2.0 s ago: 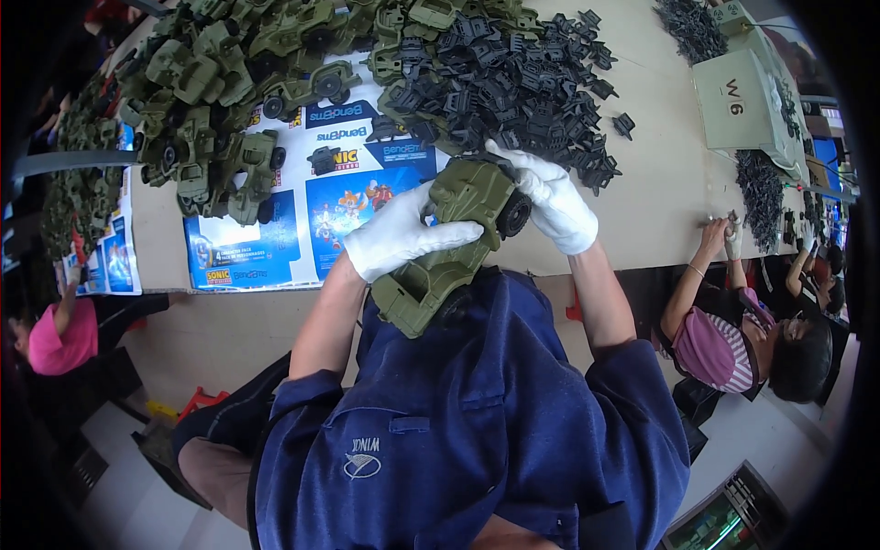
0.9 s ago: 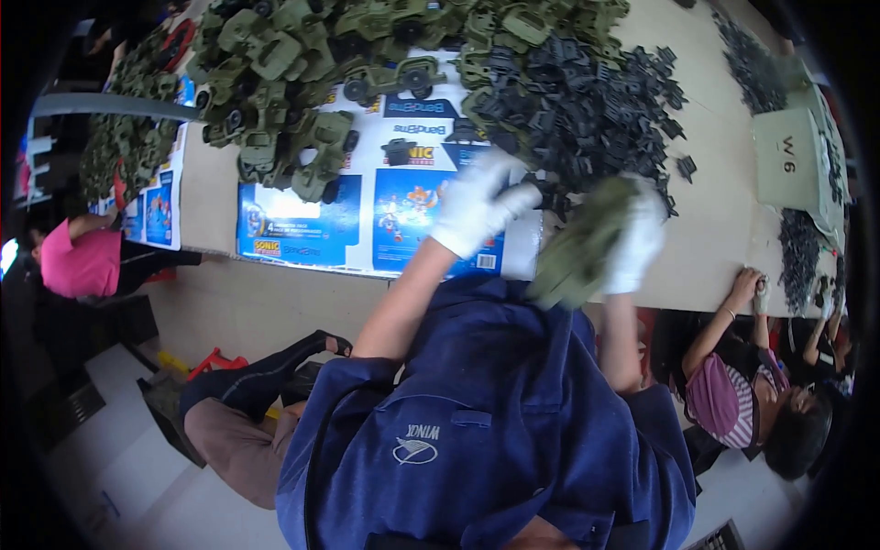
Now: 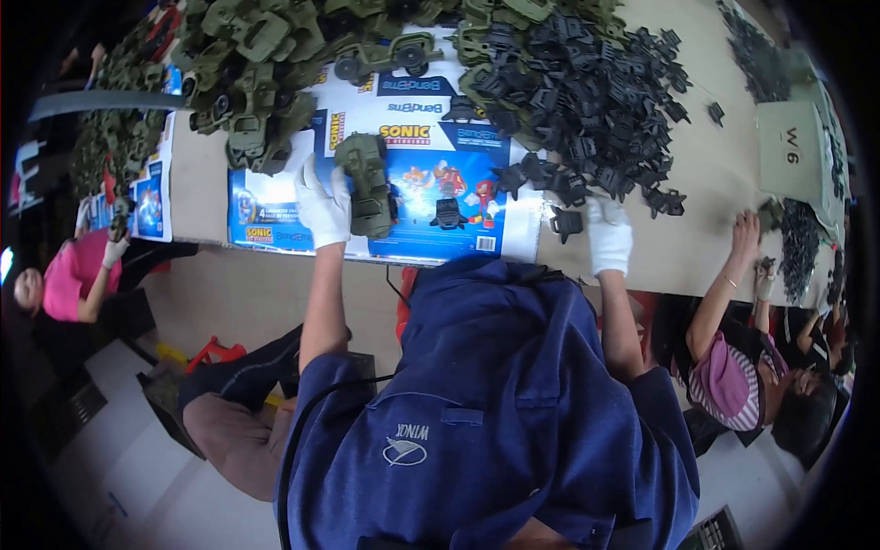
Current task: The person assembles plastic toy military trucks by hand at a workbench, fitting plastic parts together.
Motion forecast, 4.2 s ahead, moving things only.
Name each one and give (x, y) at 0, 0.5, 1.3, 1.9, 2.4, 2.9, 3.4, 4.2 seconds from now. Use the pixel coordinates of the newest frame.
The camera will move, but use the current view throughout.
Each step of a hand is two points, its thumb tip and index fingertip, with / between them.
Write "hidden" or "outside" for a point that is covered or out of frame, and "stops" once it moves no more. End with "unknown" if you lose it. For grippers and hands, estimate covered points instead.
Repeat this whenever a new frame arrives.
green toy truck: (366, 183) (373, 187) (485, 227) (506, 226) (526, 246) (527, 252) (549, 253) (549, 251)
black plastic bumper part: hidden (570, 188) (609, 229) (617, 196) (574, 176) (570, 179) (592, 181) (601, 180)
left hand: (346, 170)/(316, 156) (381, 174)/(369, 163) (504, 237)/(479, 193) (521, 235)/(517, 184) (546, 242)/(543, 209) (553, 243)/(546, 211) (575, 245)/(566, 210) (577, 241)/(574, 215)
right hand: (592, 202)/(597, 202) (570, 195)/(587, 179) (629, 227)/(638, 212) (614, 207)/(626, 183) (599, 203)/(574, 170) (600, 199)/(578, 176) (625, 203)/(593, 162) (635, 191)/(596, 163)

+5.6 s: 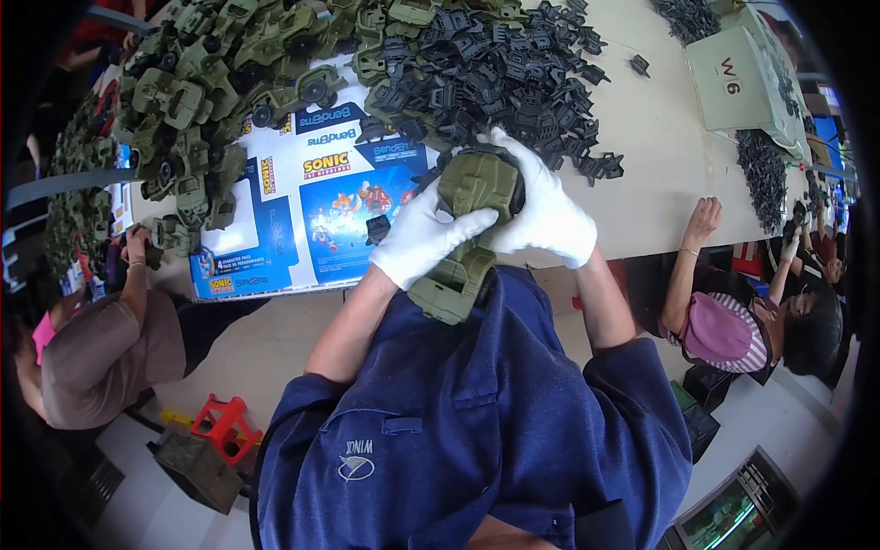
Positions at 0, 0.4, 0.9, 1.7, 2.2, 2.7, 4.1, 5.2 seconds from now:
green toy truck: (467, 231) (446, 248) (541, 141) (709, 210) (709, 210) (709, 210) (709, 210) hidden
green toy truck: (296, 94) (296, 94) (296, 94) (314, 155) (298, 171) (405, 261) (445, 252) (627, 111)
black plastic bumper part: (485, 151) (468, 169) hidden hidden hidden hidden hidden hidden
black plastic bumper part: (500, 213) (500, 213) (500, 213) (507, 214) (512, 216) (477, 172) (480, 156) hidden
left hand: (488, 214)/(474, 177) (463, 204)/(458, 158) (420, 162)/(406, 144) (313, 190)/(328, 167) (305, 155)/(281, 151) (443, 248)/(432, 189) (483, 223)/(461, 161) (237, 165)/(192, 174)
right hand: (492, 225)/(498, 139) (459, 234)/(487, 155) (621, 146)/(610, 135) (508, 220)/(517, 205) (522, 234)/(513, 212) (502, 186)/(490, 161) (488, 244)/(493, 144) (658, 144)/(651, 138)

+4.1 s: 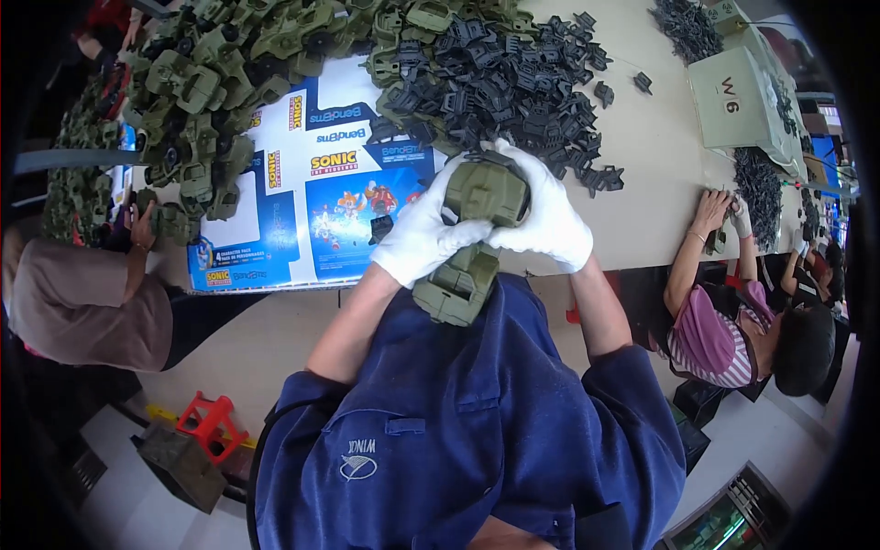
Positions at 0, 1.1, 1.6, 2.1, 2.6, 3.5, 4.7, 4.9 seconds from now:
green toy truck: (472, 236) (629, 124) (617, 80) (617, 80) hidden hidden hidden hidden
green toy truck: (231, 168) (218, 157) (277, 183) (312, 225) (377, 244) (404, 242) (642, 124) (651, 123)
black plastic bumper part: (381, 228) (381, 228) (381, 228) (403, 211) (428, 178) (445, 163) hidden hidden
left hand: (491, 223)/(470, 164) (244, 156)/(198, 161) (316, 209)/(269, 207) (340, 214)/(309, 185) (425, 256)/(409, 183) (449, 235)/(423, 175) (261, 90)/(208, 70) (243, 101)/(201, 86)
right hand: (493, 245)/(502, 148) (656, 157)/(650, 152) (406, 225)/(394, 208) (403, 215)/(402, 192) (443, 184)/(428, 162) (455, 228)/(445, 145) (665, 163)/(670, 163) (525, 171)/(530, 157)

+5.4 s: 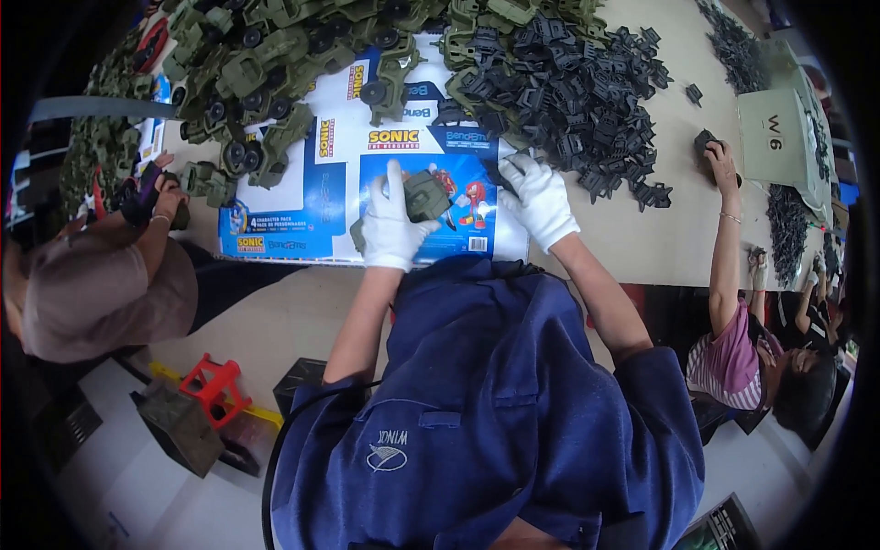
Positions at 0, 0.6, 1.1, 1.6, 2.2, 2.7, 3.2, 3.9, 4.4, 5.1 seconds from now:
green toy truck: (406, 206) (436, 209) (450, 222) (437, 229) (480, 247) (481, 252) (509, 245) (507, 243) (764, 254) (764, 254)
green toy truck: hidden hidden hidden hidden hidden hidden hidden hidden (338, 70) (378, 212)
black plastic bumper part: (512, 173) (570, 216) (584, 223) (587, 219) (527, 175) (531, 182) (525, 166) (523, 171) hidden hidden
black plastic bumper part: hidden (504, 234) (504, 234) (504, 234) (504, 234) (504, 234) (504, 234) (504, 234) (504, 234) (540, 200)
left hand: (431, 226)/(397, 161) (431, 210)/(403, 164) (450, 227)/(430, 169) (460, 226)/(424, 170) (497, 243)/(489, 180) (505, 247)/(492, 181) (515, 226)/(494, 136) (512, 172)/(501, 150) (349, 75)/(325, 58) (397, 190)/(346, 166)
right hand: (510, 194)/(507, 164) (571, 222)/(593, 205) (573, 220)/(594, 208) (585, 242)/(578, 210) (541, 192)/(525, 161) (543, 199)/(524, 170) (520, 249)/(527, 144) (543, 188)/(554, 162) (589, 205)/(594, 184) (530, 199)/(533, 185)

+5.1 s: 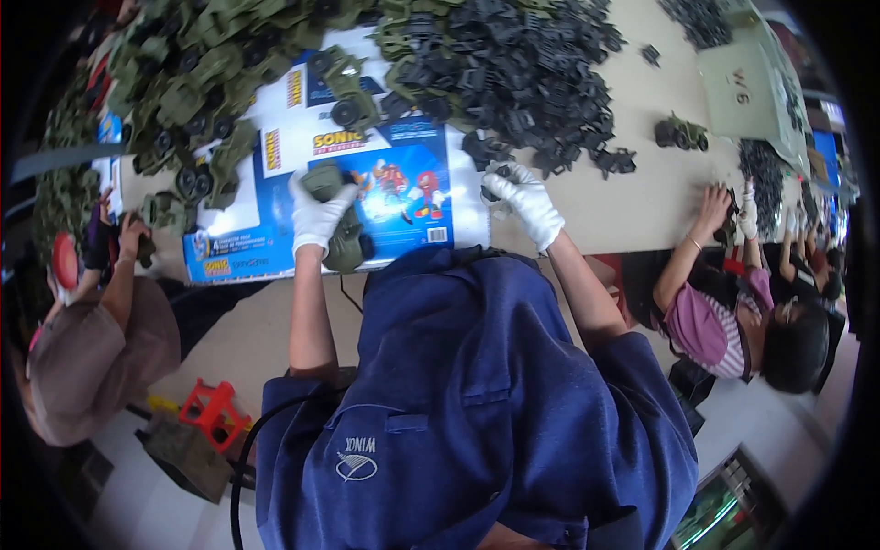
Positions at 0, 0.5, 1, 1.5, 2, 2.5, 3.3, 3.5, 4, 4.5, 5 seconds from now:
green toy truck: (335, 214) (378, 197) (407, 217) (434, 228) (444, 234) (474, 219) (476, 227) (619, 137) (668, 117) (668, 117) hidden
green toy truck: (346, 89) (346, 89) (346, 89) (346, 89) (346, 89) (346, 89) (346, 89) (346, 89) (315, 158) (298, 149) (366, 189)
black plastic bumper part: (498, 183) (522, 193) (532, 200) (498, 171) (505, 161) (514, 143) (505, 156) hidden hidden hidden hidden
black plastic bumper part: hidden hidden hidden hidden hidden (633, 166) (633, 166) (630, 166) (626, 166) (620, 164) (572, 200)
left hand: (351, 190)/(299, 173) (381, 223)/(407, 163) (431, 228)/(427, 163) (474, 241)/(452, 164) (493, 235)/(471, 173) (504, 204)/(464, 134) (486, 166)/(481, 155) (392, 89)/(356, 77) (307, 152)/(311, 139) (312, 136)/(290, 134) (388, 191)/(339, 148)
right hand: (487, 184)/(489, 168) (506, 201)/(517, 175) (524, 196)/(535, 186) (512, 198)/(489, 155) (531, 186)/(502, 154) (507, 227)/(512, 130) (515, 171)/(523, 151) (668, 146)/(654, 139) (627, 169)/(640, 156) (605, 158)/(607, 158) (556, 217)/(563, 198)

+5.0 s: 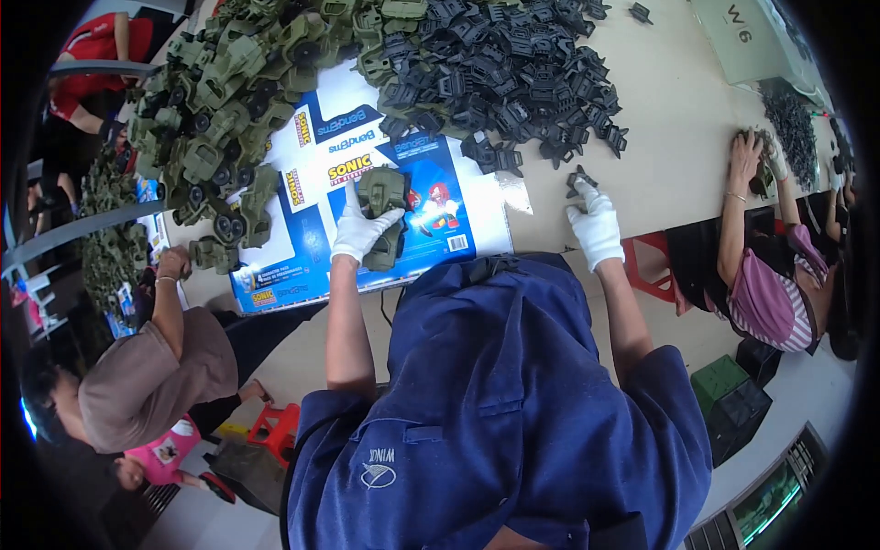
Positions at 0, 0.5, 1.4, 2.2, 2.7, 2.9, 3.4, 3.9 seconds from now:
green toy truck: (381, 214) (393, 223) (447, 246) (467, 255) (555, 169) (664, 103) stops
green toy truck: hidden hidden hidden hidden (236, 216) (244, 191) (357, 219) (402, 221)
black plastic bumper part: (580, 183) (563, 170) (467, 163) (447, 181) hidden hidden hidden hidden
black plastic bumper part: hidden hidden hidden hidden hidden hidden (602, 133) (551, 179)
left hand: (401, 212)/(349, 181) (408, 219)/(385, 174) (471, 227)/(452, 173) (441, 188)/(453, 172) (424, 142)/(397, 118) (283, 179)/(247, 178) (363, 223)/(351, 198) (420, 216)/(383, 180)
right hand: (574, 204)/(578, 183) (551, 187)/(564, 150) (503, 183)/(478, 145) (469, 218)/(476, 157) (602, 122)/(593, 104) (694, 111)/(672, 99) (596, 142)/(613, 124) (559, 191)/(552, 199)

